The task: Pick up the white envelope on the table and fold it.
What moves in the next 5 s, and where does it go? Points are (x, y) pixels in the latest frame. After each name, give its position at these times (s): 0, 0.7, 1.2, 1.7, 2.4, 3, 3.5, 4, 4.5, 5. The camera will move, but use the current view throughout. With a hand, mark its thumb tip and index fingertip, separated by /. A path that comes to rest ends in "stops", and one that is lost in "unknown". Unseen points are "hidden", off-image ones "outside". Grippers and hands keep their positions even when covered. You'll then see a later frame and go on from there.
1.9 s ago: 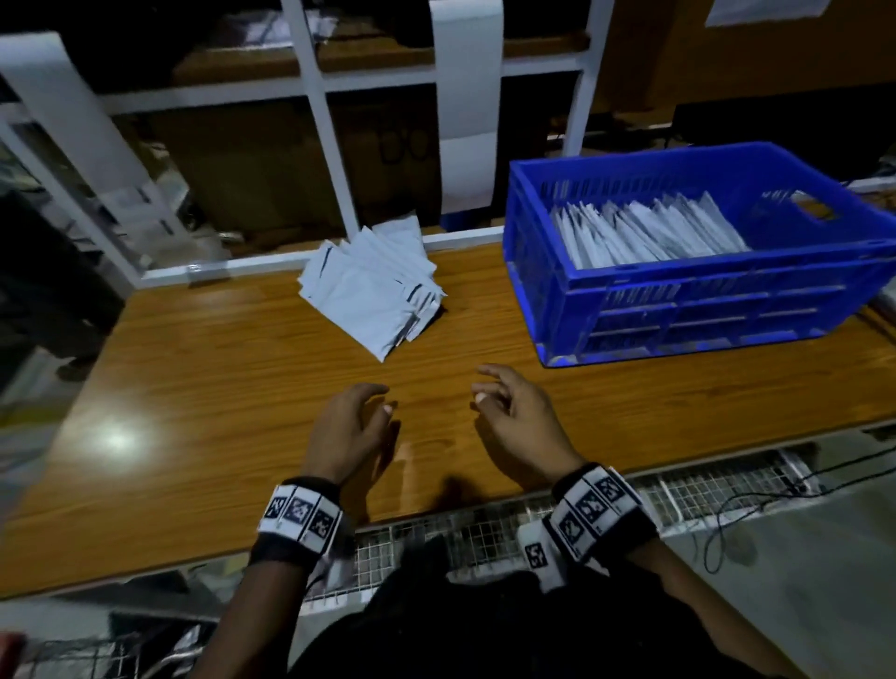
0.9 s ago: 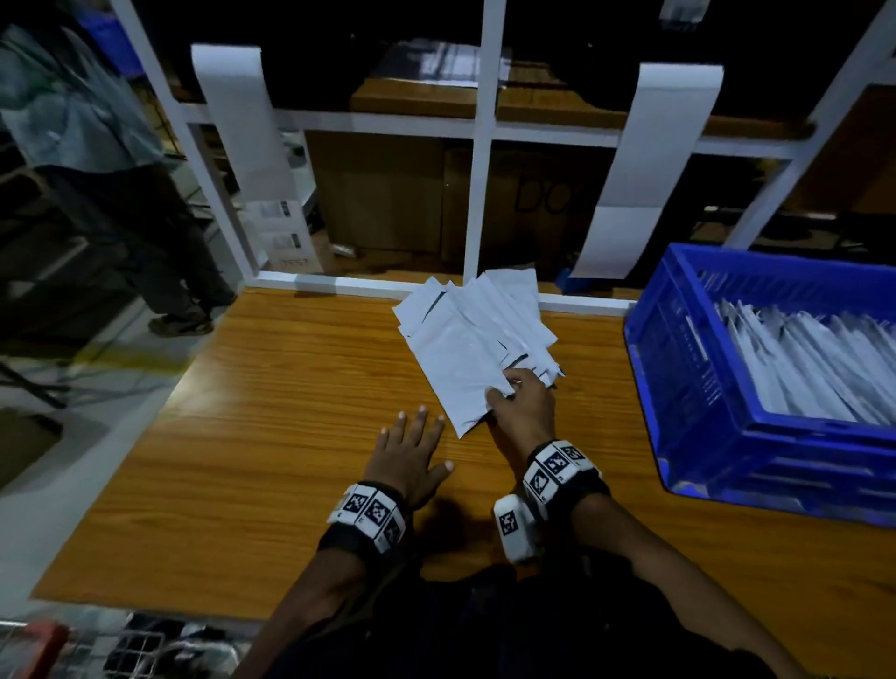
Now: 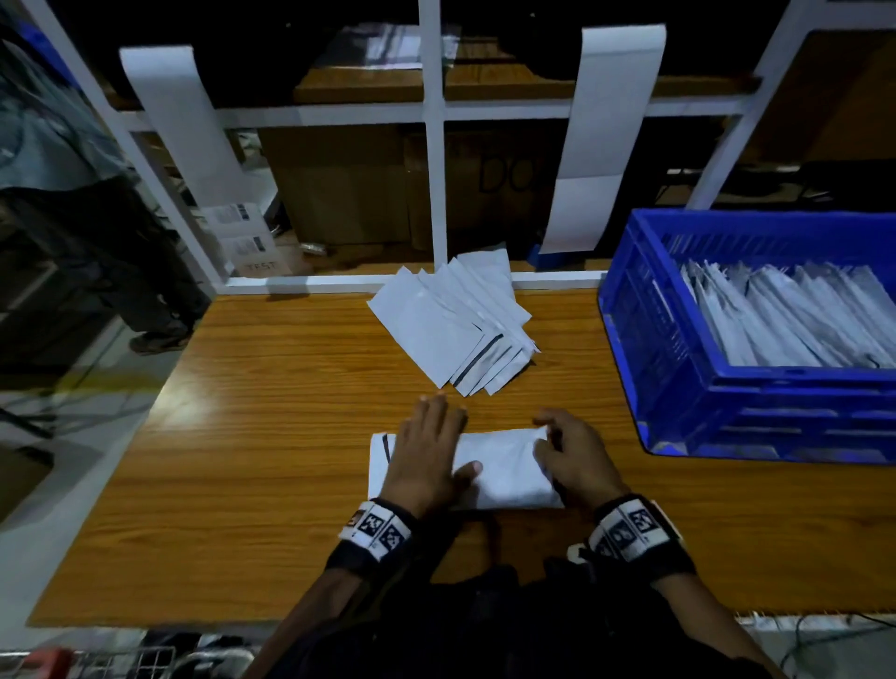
white envelope: (468, 469) (465, 471) (461, 483) (459, 484) (466, 515) (478, 513) (471, 510) (468, 515) (482, 541) (501, 518)
left hand: (477, 459)/(463, 413) (481, 476)/(471, 427) (471, 498)/(476, 459) (467, 482)/(467, 441) (457, 507)/(455, 468) (461, 520)/(460, 467) (462, 519)/(459, 466) (446, 523)/(431, 466) (456, 537)/(453, 471) (501, 557)/(452, 561)
right hand: (537, 442)/(532, 420) (488, 462)/(491, 421) (491, 485)/(498, 448) (489, 483)/(503, 438) (500, 506)/(501, 466) (518, 502)/(550, 463) (495, 521)/(503, 475) (514, 513)/(530, 464) (509, 542)/(537, 482) (582, 567)/(551, 537)

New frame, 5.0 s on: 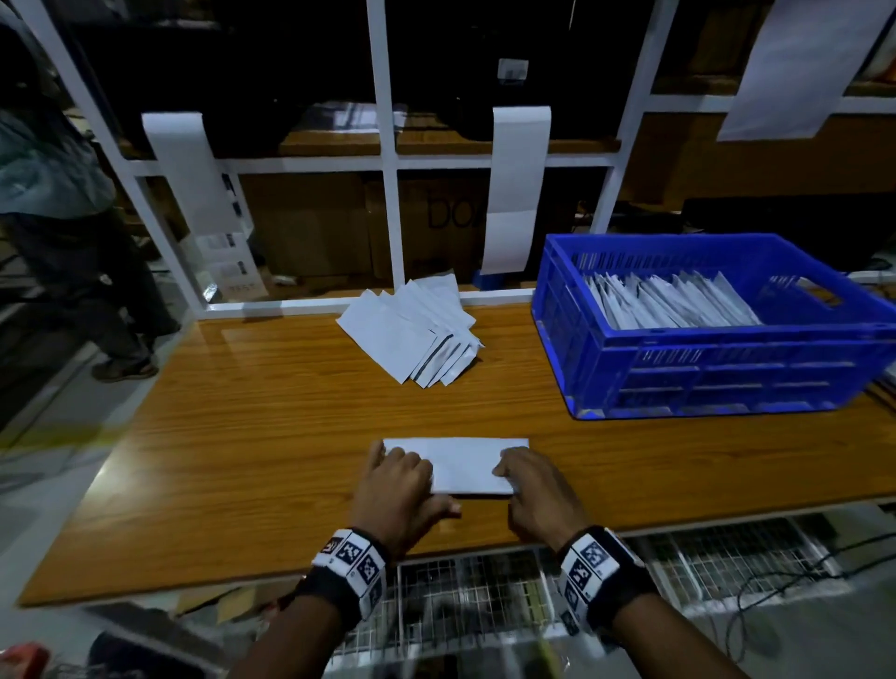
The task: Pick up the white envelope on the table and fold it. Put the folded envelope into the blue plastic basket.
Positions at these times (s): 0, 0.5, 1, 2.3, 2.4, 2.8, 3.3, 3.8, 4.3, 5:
white envelope: (456, 465) (453, 470) (462, 483) (887, 262) (884, 219) (805, 272) (749, 321) (779, 299) hidden hidden
left hand: (457, 493)/(418, 505) (456, 469)/(454, 443) (439, 470)/(440, 450) (732, 358)/(720, 318) (756, 336)/(742, 313) (757, 314)/(731, 329) (757, 316)/(730, 330) (767, 302)/(759, 312) (723, 342)/(714, 325) (396, 414)/(385, 385)
right hand: (524, 504)/(499, 484) (469, 469)/(465, 443) (475, 475)/(496, 441) outside outside (825, 287)/(827, 282) (768, 344)/(763, 337) (801, 278)/(791, 266) (824, 335)/(820, 306) (497, 392)/(488, 370)

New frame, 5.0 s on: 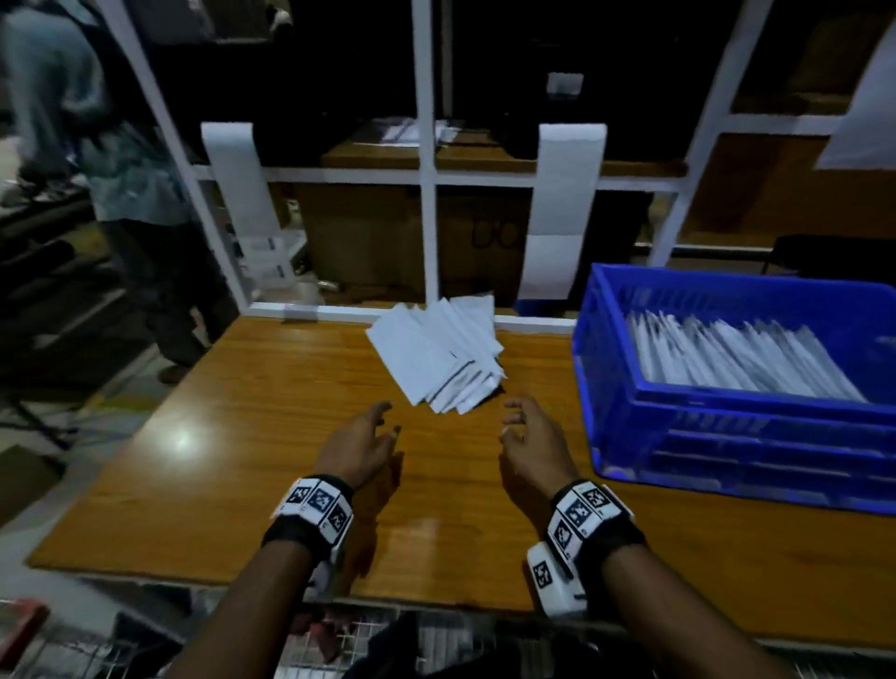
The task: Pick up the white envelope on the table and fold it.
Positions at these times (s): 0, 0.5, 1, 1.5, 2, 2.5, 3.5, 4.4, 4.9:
white envelope: (413, 353) (413, 353) (406, 357) (449, 443) (468, 460) (453, 451) (453, 453) (453, 457) (459, 467)
left hand: (390, 434)/(386, 401) (362, 460)/(363, 394) (364, 457)/(359, 384) (421, 411)/(407, 366) (458, 448)/(457, 431) (437, 447)/(434, 416) (404, 438)/(401, 411) (404, 439)/(401, 414) (415, 440)/(409, 389)
right hand: (502, 427)/(496, 401) (430, 364)/(447, 349) (436, 363)/(438, 361) (498, 449)/(505, 442) (529, 447)/(533, 454) (476, 426)/(482, 404) (433, 437)/(436, 415) (489, 430)/(503, 408) (496, 451)/(502, 415)

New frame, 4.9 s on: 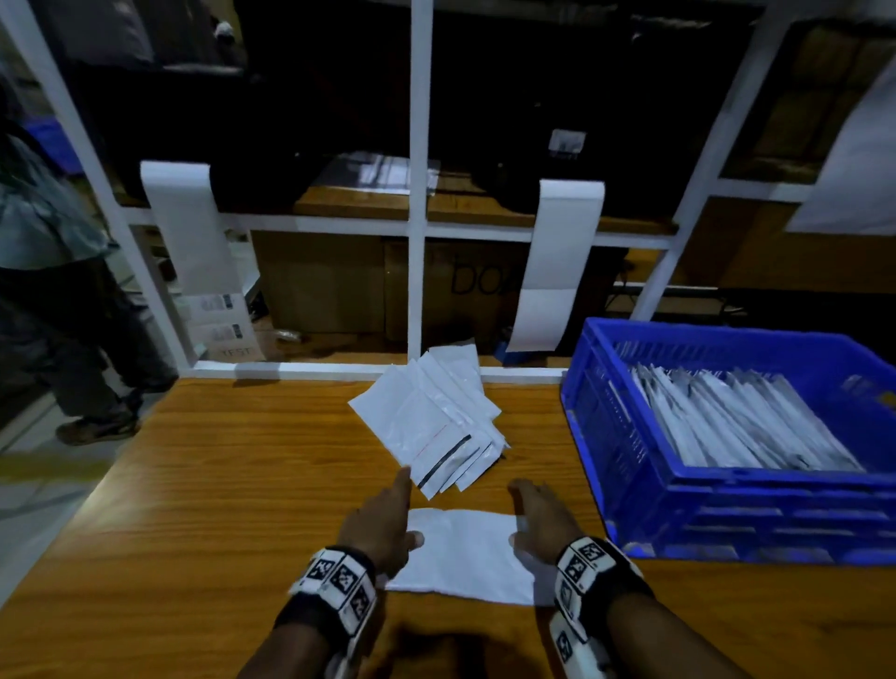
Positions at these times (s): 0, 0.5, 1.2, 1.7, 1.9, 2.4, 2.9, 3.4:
white envelope: (466, 554) (480, 491) (470, 542) (468, 545) (471, 544) (528, 591) (791, 660) outside
left hand: (421, 534)/(408, 469) (427, 517)/(419, 483) (453, 534)/(447, 505) (453, 540)/(446, 499) (464, 547)/(448, 491) (488, 570)/(519, 490) (737, 586)/(761, 510) outside
right hand: (511, 536)/(511, 489) (544, 493)/(537, 490) (487, 527)/(482, 495) (486, 542)/(492, 502) (486, 543)/(498, 499) (521, 580)/(532, 534) (795, 611)/(821, 641) outside

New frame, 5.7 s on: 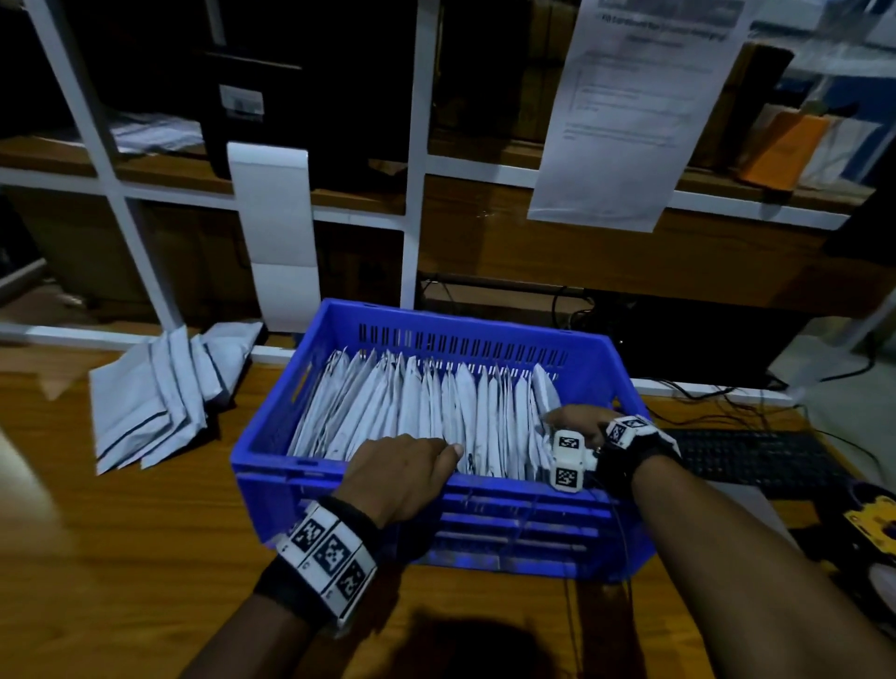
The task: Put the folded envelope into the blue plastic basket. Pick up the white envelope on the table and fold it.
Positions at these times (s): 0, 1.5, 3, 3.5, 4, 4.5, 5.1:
white envelope: (129, 406) (129, 406) (132, 398) (86, 398) (64, 518) (67, 533) (87, 538)
left hand: (458, 446)/(442, 461) (237, 517)/(265, 487) (32, 501)/(43, 482) outside (31, 523)/(57, 473) (24, 540)/(63, 514) (13, 541)/(54, 515)
right hand: (544, 422)/(550, 427) (363, 499)/(378, 442) (122, 431)/(174, 412) (88, 461)/(77, 449) (133, 562)/(79, 556) (52, 512)/(97, 488) (97, 521)/(150, 491)

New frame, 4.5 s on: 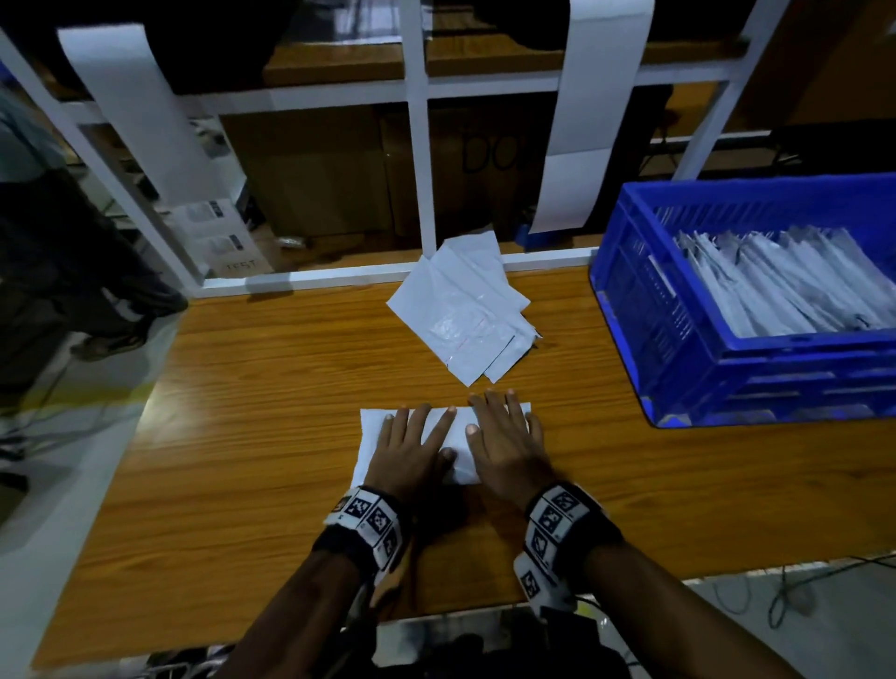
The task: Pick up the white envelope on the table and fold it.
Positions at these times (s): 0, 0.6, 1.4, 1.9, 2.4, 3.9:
white envelope: (448, 445) (461, 442) (436, 444) (439, 445) (452, 472) (460, 484)
left hand: (449, 454)/(443, 431) (434, 456)/(431, 433) (402, 448)/(405, 408) (402, 447)/(402, 409) (405, 473)/(412, 405) (435, 486)/(431, 442)
right hand: (474, 427)/(475, 404) (510, 429)/(512, 400) (438, 446)/(434, 417) (498, 432)/(505, 401) (503, 460)/(503, 440) (504, 486)/(499, 441)

